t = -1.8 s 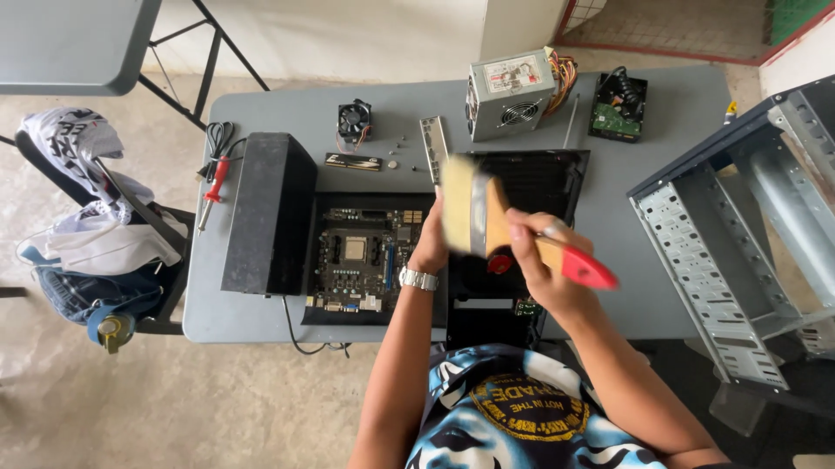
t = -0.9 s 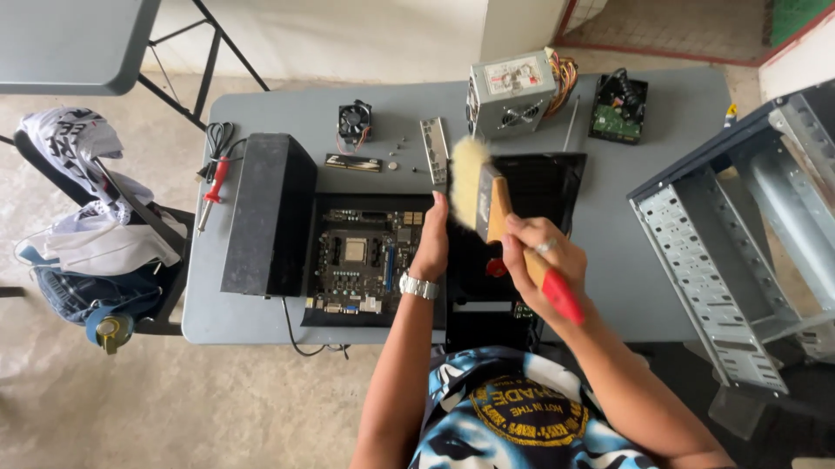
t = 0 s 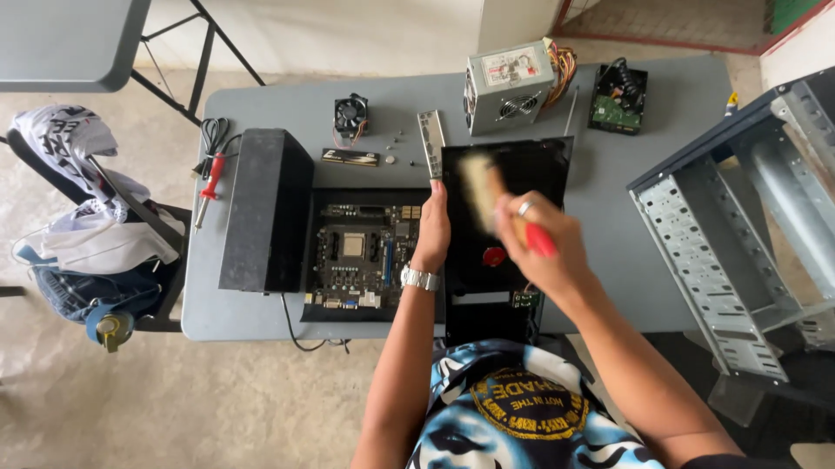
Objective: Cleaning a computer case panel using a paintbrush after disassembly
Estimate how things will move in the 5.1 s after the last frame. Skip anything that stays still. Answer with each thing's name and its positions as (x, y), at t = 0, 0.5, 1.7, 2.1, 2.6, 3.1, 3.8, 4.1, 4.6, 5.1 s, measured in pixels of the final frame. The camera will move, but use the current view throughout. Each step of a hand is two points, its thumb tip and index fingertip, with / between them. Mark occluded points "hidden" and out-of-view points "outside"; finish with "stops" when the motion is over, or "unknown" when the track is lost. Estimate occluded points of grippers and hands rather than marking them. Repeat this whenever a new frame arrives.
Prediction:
wooden paintbrush with red tip: (502, 208) (511, 202) (486, 212) (557, 195) (571, 193) (526, 187) (493, 210) (495, 218) (498, 219) (495, 226)
left hand: (435, 181)/(453, 178) (426, 187)/(444, 181) (449, 192)/(460, 184) (436, 195)/(451, 187) (414, 195)/(432, 191) (429, 191)/(454, 193) (418, 188)/(446, 180) (414, 187)/(455, 177) (426, 182)/(452, 179) (426, 185)/(452, 179)
right hand: (504, 209)/(512, 217) (510, 211)/(515, 210) (481, 238)/(479, 233) (553, 209)/(552, 182) (560, 199)/(553, 189) (527, 195)/(520, 186) (497, 204)/(495, 204) (498, 206)/(494, 194) (475, 225)/(473, 189) (481, 229)/(476, 205)

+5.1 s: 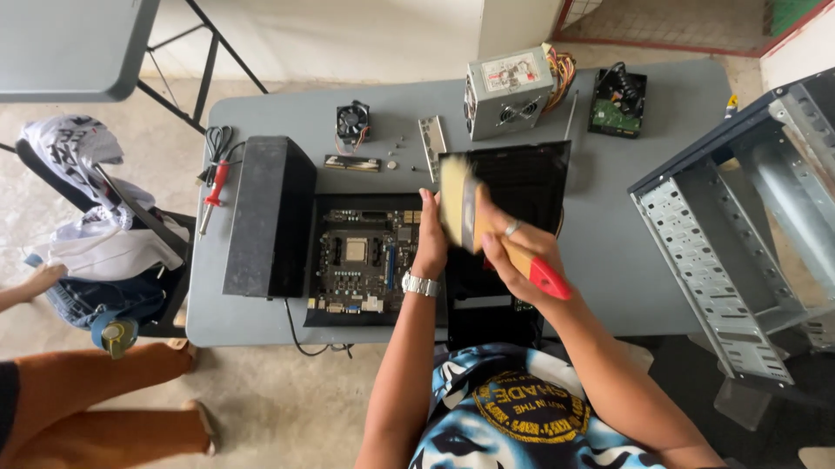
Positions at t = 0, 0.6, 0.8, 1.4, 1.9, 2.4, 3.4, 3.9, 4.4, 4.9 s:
wooden paintbrush with red tip: (496, 229) (492, 219) (495, 253) (494, 222) (504, 238) (502, 229) (507, 210) (536, 196) (550, 197) (553, 237)
left hand: (428, 190)/(453, 184) (431, 185)/(459, 176) (426, 192)/(437, 186) (438, 195)/(439, 186) (435, 191)/(440, 179) (426, 195)/(431, 184) (424, 200)/(427, 187) (429, 197)/(433, 186) stops
right hand: (482, 233)/(477, 209) (477, 226)/(477, 224) (477, 231)/(480, 231) (478, 218)/(481, 216) (487, 218)/(489, 223) (495, 217)/(499, 224) (501, 211)/(513, 218) (530, 206)/(538, 211) (540, 204)/(548, 211) (549, 234)/(558, 248)

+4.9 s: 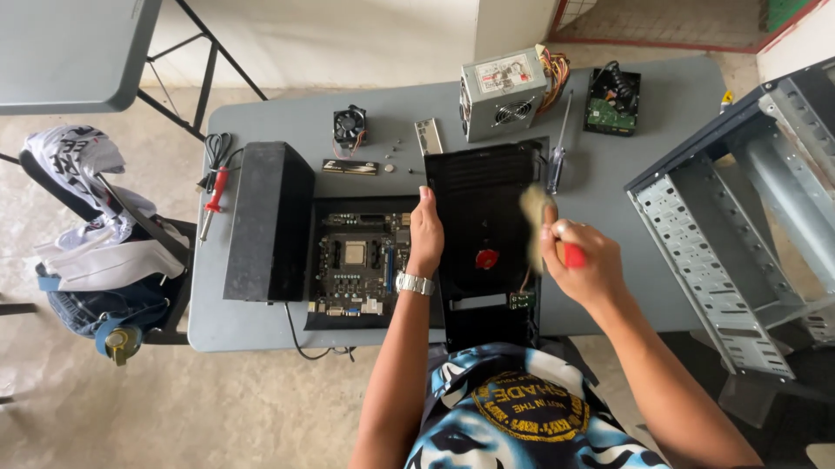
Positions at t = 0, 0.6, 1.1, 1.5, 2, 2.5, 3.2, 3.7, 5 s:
wooden paintbrush with red tip: (549, 234) (546, 249) (523, 258) (500, 231) (486, 240) (488, 242) (482, 245) (481, 255) (485, 258)
left hand: (426, 196)/(434, 188) (420, 192)/(434, 183) (418, 190)/(435, 185) (416, 193)/(435, 189) (418, 190)/(433, 185) (419, 192)/(430, 185) (433, 207)/(462, 212) (433, 203)/(461, 220) (435, 202)/(455, 204)
right hand: (545, 232)/(554, 246) (534, 238)/(543, 245) (514, 252)/(522, 263) (497, 245)/(505, 254) (481, 254)/(490, 262) (479, 250)/(482, 248) (474, 250)/(477, 253) (468, 258)/(473, 260) (478, 266)/(482, 267)

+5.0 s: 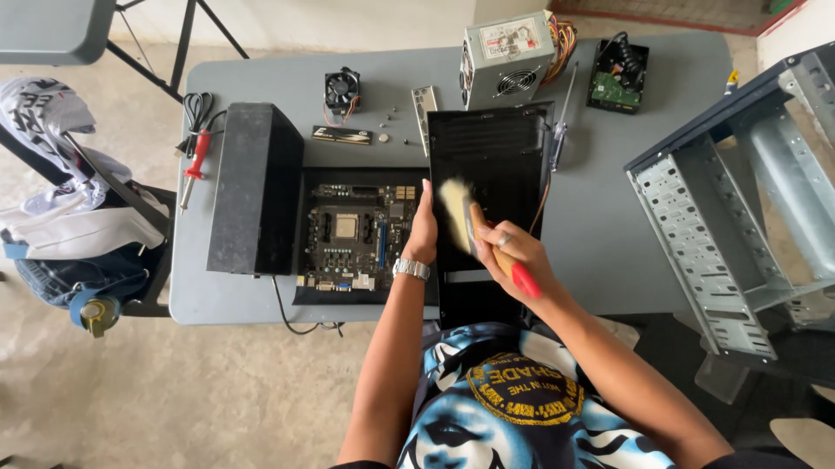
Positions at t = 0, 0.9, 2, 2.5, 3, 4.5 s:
wooden paintbrush with red tip: (484, 234) (497, 234) (492, 246) (481, 252) (498, 245) (508, 269)
left hand: (433, 175)/(452, 177) (446, 176)/(455, 181) (434, 180)/(442, 182) (431, 180)/(439, 179) (427, 185)/(434, 181) (422, 187)/(424, 182)
right hand: (477, 242)/(481, 244) (481, 245)/(486, 242) (478, 250)/(485, 247) (473, 244)/(481, 248) (490, 239)/(495, 243) (503, 290)/(496, 285)

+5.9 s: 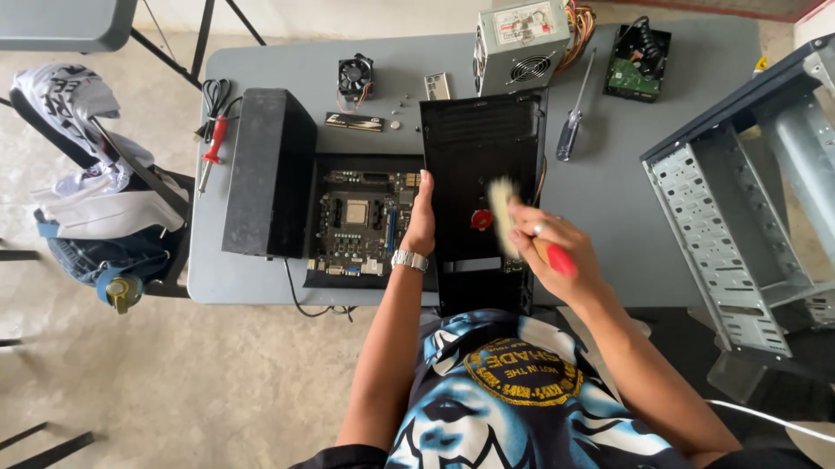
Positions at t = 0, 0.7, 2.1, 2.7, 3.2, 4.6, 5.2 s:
wooden paintbrush with red tip: (526, 232) (542, 200) (570, 192) (549, 253) (545, 279) (528, 280) (502, 288)
right hand: (507, 235)/(512, 235) (516, 210)/(527, 218) (544, 199)/(555, 202) (528, 261)/(532, 260) (525, 279)/(534, 283) (515, 287)/(527, 289) (496, 305)/(485, 293)

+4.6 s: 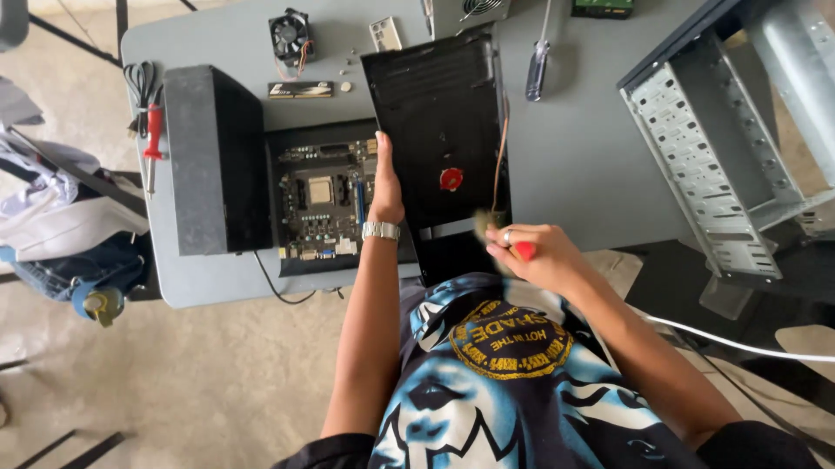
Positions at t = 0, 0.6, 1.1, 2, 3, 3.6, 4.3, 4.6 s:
wooden paintbrush with red tip: (502, 240) (477, 251) (455, 238) (464, 252) (451, 246) (452, 156) (493, 199) (513, 212)
black computer case front panel: (447, 164) (452, 162) (453, 161) (450, 135) (426, 122) (455, 150) (443, 154) (448, 156)
left hand: (373, 140)/(389, 134) (379, 137)/(391, 131) (380, 131)/(390, 128) (376, 105)/(374, 95) (348, 101)/(377, 106) (385, 120)/(417, 116) (386, 140)/(387, 131) (390, 136)/(395, 129)
right hand: (489, 249)/(502, 249) (473, 269)/(460, 259) (445, 246)/(437, 225) (461, 254)/(455, 246) (449, 251)/(437, 234) (437, 158)/(433, 128) (481, 209)/(478, 192) (506, 207)/(503, 196)

